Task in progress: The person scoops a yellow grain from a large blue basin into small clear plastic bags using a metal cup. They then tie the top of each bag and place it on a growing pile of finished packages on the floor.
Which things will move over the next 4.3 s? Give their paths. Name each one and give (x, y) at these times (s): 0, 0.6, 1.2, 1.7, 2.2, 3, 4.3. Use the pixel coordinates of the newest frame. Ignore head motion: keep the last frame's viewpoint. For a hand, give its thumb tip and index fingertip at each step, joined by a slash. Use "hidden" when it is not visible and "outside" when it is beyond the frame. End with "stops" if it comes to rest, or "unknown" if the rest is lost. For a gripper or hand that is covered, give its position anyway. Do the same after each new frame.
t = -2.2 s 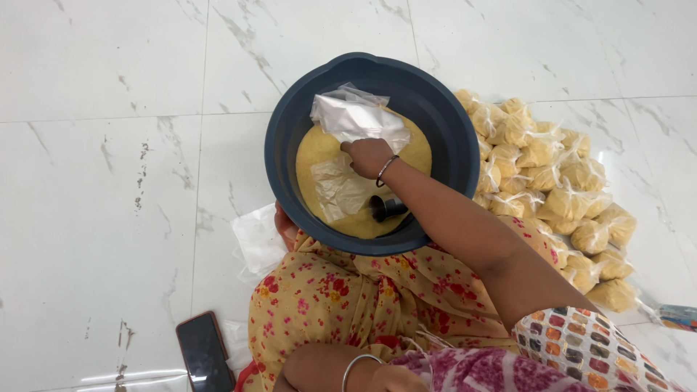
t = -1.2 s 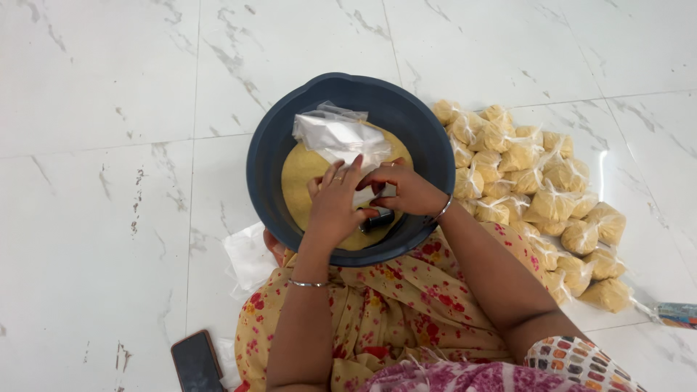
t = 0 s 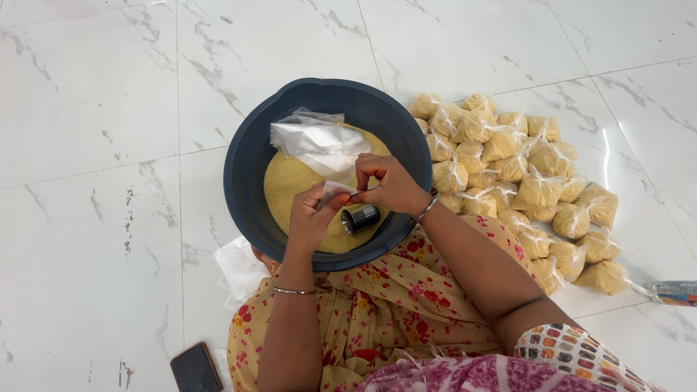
small clear plastic bag: (340, 189) (348, 198) (356, 207) (301, 185) (310, 186) (323, 173) (348, 195)
left hand: (346, 198)/(348, 191) (333, 189)/(337, 186) (350, 197)/(351, 194) (254, 189)/(262, 178) (262, 189)/(269, 180) (306, 184)/(266, 170) (343, 188)/(340, 187)
right hand: (349, 202)/(369, 190) (363, 189)/(359, 182) (358, 205)/(378, 193) (350, 216)/(331, 183) (353, 178)/(367, 176) (363, 169)/(366, 165) (357, 186)/(356, 179)

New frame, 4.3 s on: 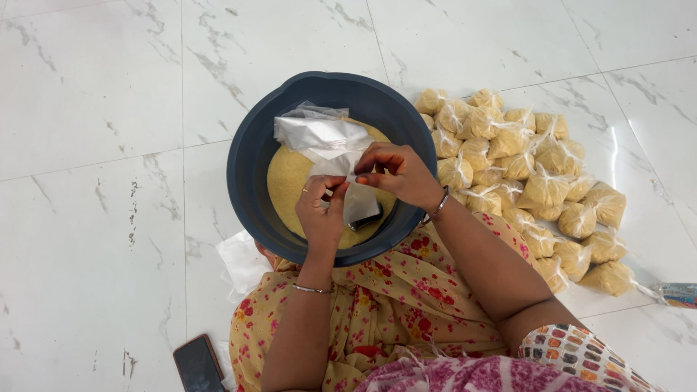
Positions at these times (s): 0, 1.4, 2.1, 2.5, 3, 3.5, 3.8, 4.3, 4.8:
small clear plastic bag: (351, 191) (336, 171) (338, 166) (337, 171) (340, 167) (345, 172) (352, 174) (358, 189) (352, 186)
right hand: (360, 181)/(359, 175) (355, 189)/(357, 184) (362, 171)/(359, 171) (360, 183)/(360, 180) (361, 187)/(359, 180) (362, 179)/(361, 179) (376, 159)/(378, 156) (361, 179)/(362, 173) (360, 183)/(363, 174)

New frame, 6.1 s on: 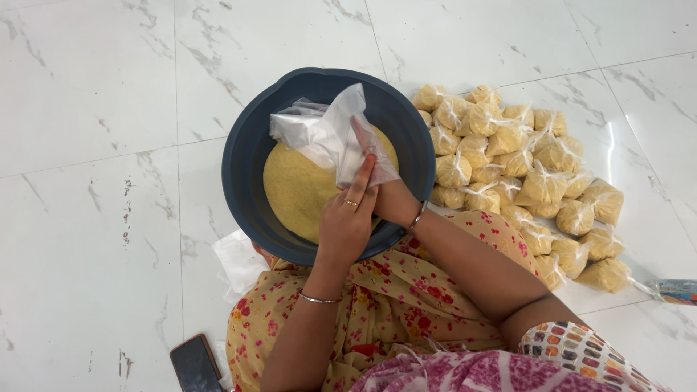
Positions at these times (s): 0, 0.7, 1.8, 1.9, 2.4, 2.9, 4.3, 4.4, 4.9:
small clear plastic bag: (356, 136) (326, 160) (304, 173) (306, 175) (306, 176) (299, 167) (319, 169) (323, 171) (335, 179)
small steel cup: (360, 213) (360, 213) (355, 215) (362, 208) (342, 212) (344, 227) (351, 177) (354, 168) (349, 169)
left hand: (369, 195)/(370, 184) (304, 186)/(310, 144) (292, 182)/(290, 167) (292, 183)/(292, 169) (288, 181)/(290, 167) (286, 181)/(282, 158) (301, 191)/(298, 156) (304, 193)/(303, 158) (326, 199)/(320, 159)
right hand: (342, 186)/(356, 124) (354, 184)/(334, 159) (375, 214)/(356, 203) (367, 202)/(362, 195) (358, 205)/(355, 200) (354, 222)/(338, 221) (363, 200)/(345, 165) (364, 193)/(348, 155) (361, 188)/(344, 150)

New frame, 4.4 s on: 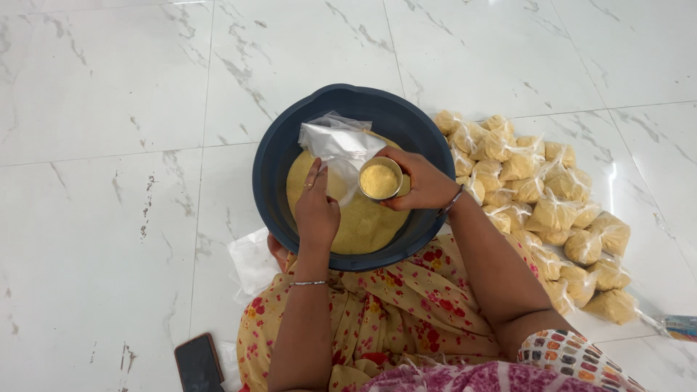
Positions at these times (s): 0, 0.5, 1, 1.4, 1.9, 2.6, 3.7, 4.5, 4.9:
small clear plastic bag: (343, 182) (354, 191) (361, 199) (363, 199) (353, 187) (340, 184) (336, 184) (359, 199) (354, 196)
small steel cup: (382, 180) (374, 181) (373, 183) (366, 185) (385, 188) (380, 212) (372, 194) (366, 184) (381, 184)
left hand: (323, 202)/(326, 168) (343, 209)/(341, 171) (356, 211)/(351, 169) (361, 213)/(355, 176) (345, 204)/(332, 165) (338, 201)/(317, 163) (333, 201)/(312, 165) (352, 215)/(346, 168) (346, 211)/(340, 165)
right hand: (384, 205)/(372, 168) (380, 201)/(367, 163) (387, 197)/(365, 171) (383, 192)/(355, 175) (404, 185)/(391, 176) (387, 213)/(383, 207) (377, 214)/(360, 185) (383, 182)/(354, 170) (396, 195)/(379, 169)

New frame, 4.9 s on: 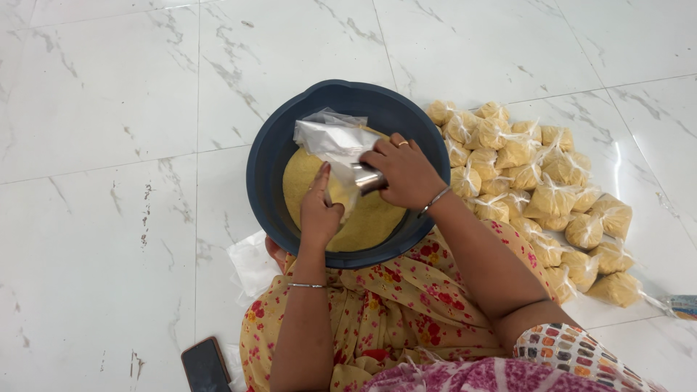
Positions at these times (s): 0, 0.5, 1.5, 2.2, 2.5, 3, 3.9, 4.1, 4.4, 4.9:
small clear plastic bag: (343, 192) (343, 185) (357, 189) (346, 200) (338, 192) (359, 210) stops
small steel cup: (368, 177) (357, 226) stops
left hand: (336, 207)/(327, 161) (332, 205)/(321, 162) (347, 197)/(342, 188) (316, 180)/(324, 196) (302, 179)/(310, 186) (341, 187)/(337, 198) (350, 203)/(343, 196) (346, 202)/(342, 196) (345, 199)/(340, 196) (345, 196)/(340, 193)
right hand: (385, 188)/(365, 163) (366, 186)/(350, 168) (367, 174)/(370, 171) (376, 176)/(380, 172) (365, 179)/(361, 171) (350, 188)/(349, 183) (350, 181)/(350, 174) (350, 184)/(351, 177) stops

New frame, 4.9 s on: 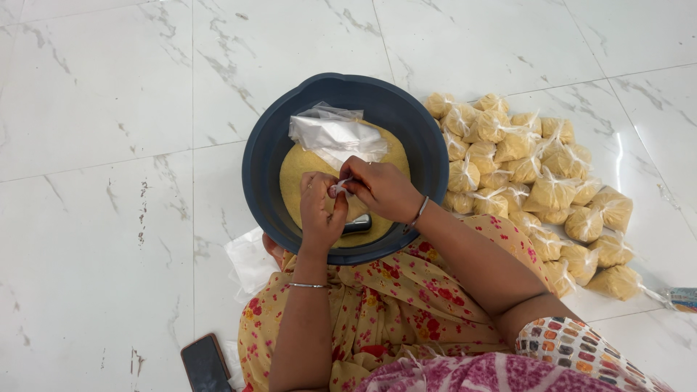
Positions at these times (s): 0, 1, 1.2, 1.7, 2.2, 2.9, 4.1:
left hand: (342, 193)/(338, 189) (345, 193)/(345, 195) (342, 191)/(341, 196) (332, 187)/(330, 184) (333, 186)/(329, 187) (338, 186)/(331, 185) (328, 188)/(323, 191)

